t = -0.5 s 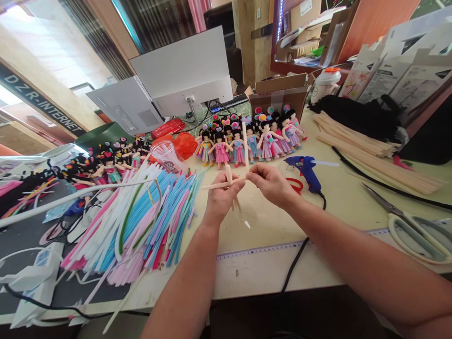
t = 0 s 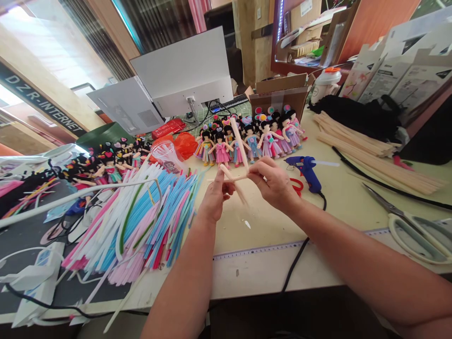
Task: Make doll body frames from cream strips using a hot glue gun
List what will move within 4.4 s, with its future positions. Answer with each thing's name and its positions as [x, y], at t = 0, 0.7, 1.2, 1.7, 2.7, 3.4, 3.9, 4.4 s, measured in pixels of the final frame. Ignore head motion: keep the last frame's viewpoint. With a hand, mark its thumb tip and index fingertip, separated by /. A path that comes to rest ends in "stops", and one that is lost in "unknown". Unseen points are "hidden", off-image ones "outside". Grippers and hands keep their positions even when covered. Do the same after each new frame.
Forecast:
left hand: [220, 168]/[232, 188] [238, 180]/[241, 185] [240, 178]/[239, 182] [240, 178]/[240, 179] [241, 181]/[239, 181] [240, 180]/[239, 179] [241, 182]/[241, 181] [239, 177]/[233, 181]

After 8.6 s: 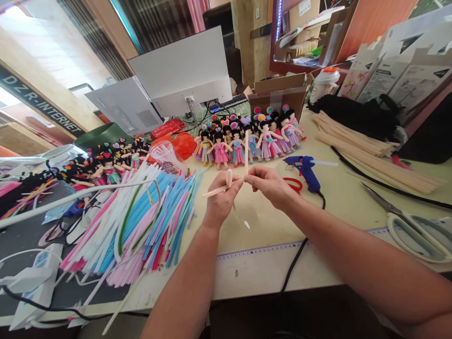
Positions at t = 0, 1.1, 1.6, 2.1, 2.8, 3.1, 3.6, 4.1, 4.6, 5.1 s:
left hand: [243, 182]/[241, 185] [241, 177]/[239, 188] [240, 180]/[239, 186] [244, 184]/[243, 189] [225, 171]/[234, 190] [234, 176]/[239, 183] [241, 181]/[236, 183] stops

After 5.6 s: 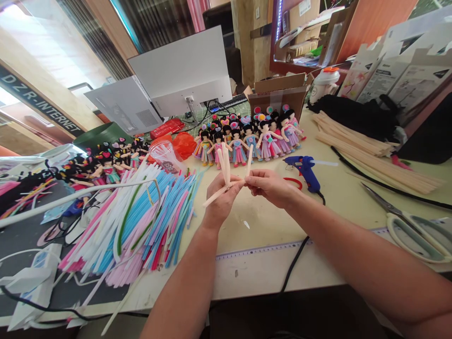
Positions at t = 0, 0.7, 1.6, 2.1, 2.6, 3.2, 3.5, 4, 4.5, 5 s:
left hand: [242, 182]/[240, 184] [221, 168]/[225, 186] [239, 180]/[235, 182] [240, 181]/[238, 181] [240, 181]/[239, 181] [241, 182]/[242, 184] [243, 183]/[243, 185] [222, 174]/[229, 179] [216, 168]/[227, 186] [236, 181]/[242, 183]
right hand: [243, 181]/[250, 186] [250, 172]/[257, 180] [242, 180]/[241, 185] [243, 179]/[249, 186] [242, 179]/[251, 185] [243, 180]/[248, 187] [243, 181]/[251, 187] [246, 174]/[254, 181] [249, 173]/[250, 181] [245, 176]/[245, 184]

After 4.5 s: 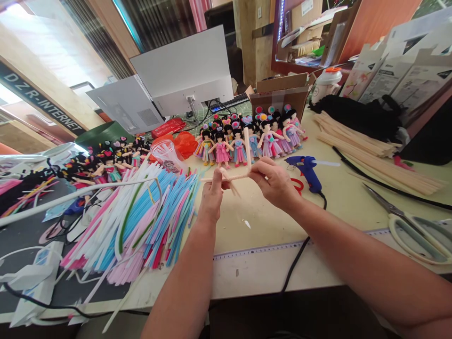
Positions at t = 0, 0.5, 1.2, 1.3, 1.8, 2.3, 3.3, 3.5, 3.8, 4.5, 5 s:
left hand: [217, 167]/[228, 185] [237, 180]/[243, 183] [242, 180]/[238, 182] [243, 181]/[239, 182] [245, 181]/[242, 182] [243, 181]/[240, 181] [230, 177]/[240, 180] [215, 168]/[232, 178] [222, 168]/[225, 186] unknown
right hand: [250, 173]/[251, 180] [247, 176]/[247, 184] [244, 178]/[246, 185] [243, 178]/[249, 185] [244, 178]/[251, 183] [243, 179]/[247, 186] [246, 176]/[253, 182] [247, 174]/[254, 181] [249, 173]/[251, 179] [245, 178]/[241, 182] [242, 179]/[243, 185]

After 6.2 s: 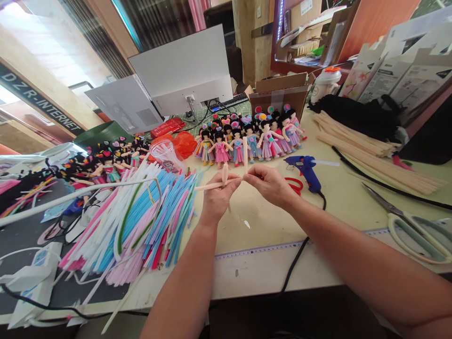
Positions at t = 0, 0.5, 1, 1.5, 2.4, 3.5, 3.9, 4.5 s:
left hand: [241, 180]/[238, 179] [242, 182]/[242, 184] [230, 175]/[230, 178] [229, 173]/[240, 185] [241, 180]/[236, 182] [241, 181]/[238, 181] [242, 182]/[240, 183] [214, 167]/[223, 182]
right hand: [243, 176]/[251, 183] [244, 179]/[251, 185] [248, 173]/[255, 179] [249, 173]/[248, 179] [242, 178]/[246, 184] [244, 176]/[250, 183] [244, 178]/[250, 184] [251, 171]/[256, 179]

